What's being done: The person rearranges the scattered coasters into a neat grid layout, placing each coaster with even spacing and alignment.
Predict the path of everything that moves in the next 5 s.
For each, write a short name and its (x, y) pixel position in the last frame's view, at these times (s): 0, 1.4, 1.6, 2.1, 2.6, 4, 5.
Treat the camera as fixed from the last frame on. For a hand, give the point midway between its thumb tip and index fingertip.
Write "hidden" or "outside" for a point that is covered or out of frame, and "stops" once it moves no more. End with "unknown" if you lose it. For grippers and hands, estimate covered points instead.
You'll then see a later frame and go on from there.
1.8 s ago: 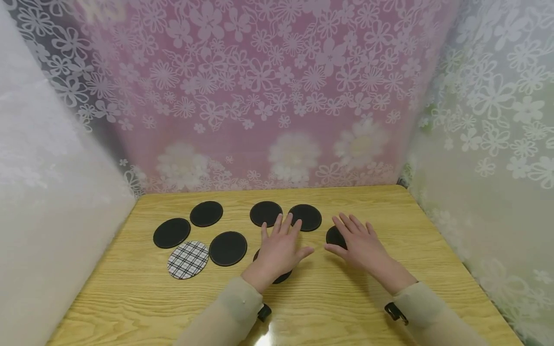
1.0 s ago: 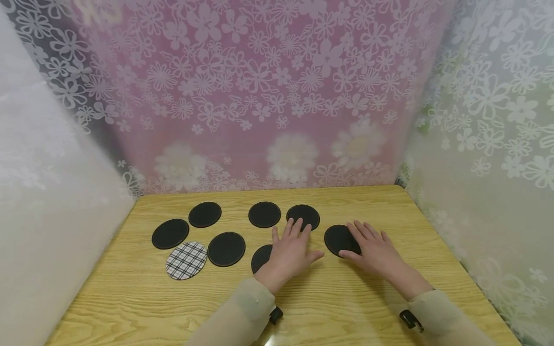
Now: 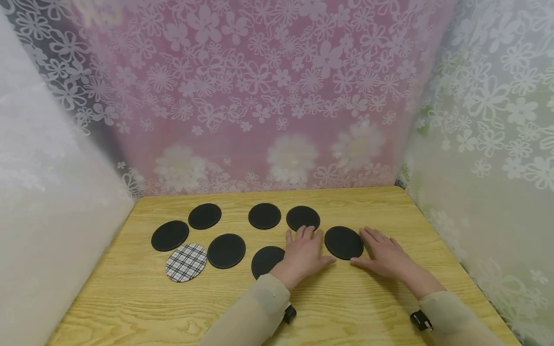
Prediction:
left hand: (334, 243) (338, 248) (339, 248) (344, 250) (344, 249) (306, 222) (304, 221)
right hand: (360, 245) (360, 248) (362, 248) (367, 250) (368, 250) (334, 222) (323, 220)

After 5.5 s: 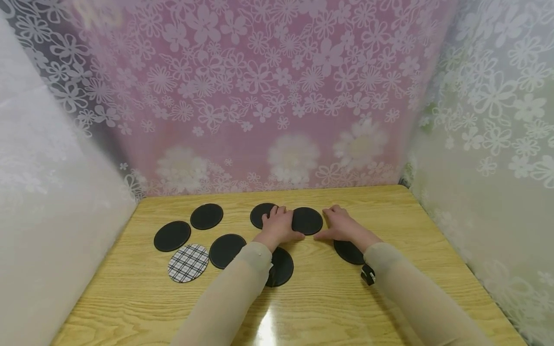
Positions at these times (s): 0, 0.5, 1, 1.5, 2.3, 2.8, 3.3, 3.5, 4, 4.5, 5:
black round coaster: (306, 221) (307, 221) (308, 222) (308, 222) (307, 222) (311, 220) (320, 216) (325, 216) (336, 214) (341, 211) (342, 214)
left hand: (305, 223) (304, 224) (304, 225) (304, 224) (304, 224) (306, 224) (315, 219) (320, 218) (332, 216) (336, 214) (336, 218)
right hand: (324, 223) (323, 225) (322, 225) (322, 226) (322, 225) (325, 221) (334, 219) (338, 218) (349, 217) (356, 213) (357, 214)

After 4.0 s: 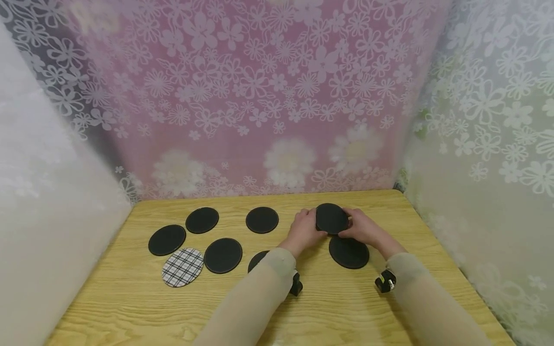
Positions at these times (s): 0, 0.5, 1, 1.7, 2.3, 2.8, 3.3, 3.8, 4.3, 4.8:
left hand: (328, 220) (332, 219) (332, 222) (331, 222) (325, 217) (303, 220) (285, 233) (271, 247) (266, 259) (267, 267)
right hand: (345, 221) (351, 217) (352, 218) (352, 221) (350, 213) (331, 220) (312, 231) (301, 244) (292, 257) (290, 266)

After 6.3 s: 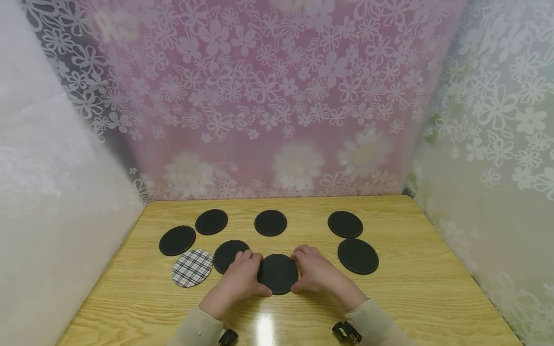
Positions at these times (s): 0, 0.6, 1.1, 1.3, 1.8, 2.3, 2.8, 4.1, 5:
black round coaster: (278, 274) (280, 271) (280, 268) (280, 263) (292, 256) (309, 249) (317, 252) stops
left hand: (273, 277) (276, 273) (276, 269) (276, 265) (288, 257) (305, 250) (312, 252) stops
right hand: (297, 275) (300, 274) (298, 270) (299, 267) (311, 258) (327, 251) (334, 252) stops

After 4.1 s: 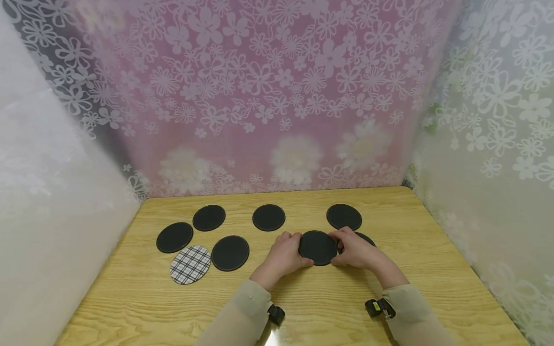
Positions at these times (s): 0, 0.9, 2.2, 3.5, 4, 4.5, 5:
left hand: (313, 249) (313, 248) (283, 224) (268, 215) (268, 219) stops
right hand: (335, 248) (335, 249) (313, 221) (287, 216) (284, 221) stops

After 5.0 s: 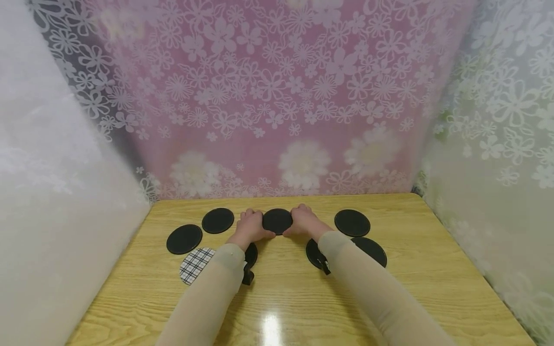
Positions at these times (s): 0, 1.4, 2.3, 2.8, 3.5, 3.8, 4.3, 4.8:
black round coaster: (277, 221) (294, 216) (316, 219) (318, 219) stops
left hand: (275, 226) (290, 220) (310, 222) (313, 222) (315, 223) (316, 223) (315, 221) (309, 220)
right hand: (293, 225) (308, 219) (330, 221) (333, 222) (335, 223) (336, 224) (335, 221) (321, 220)

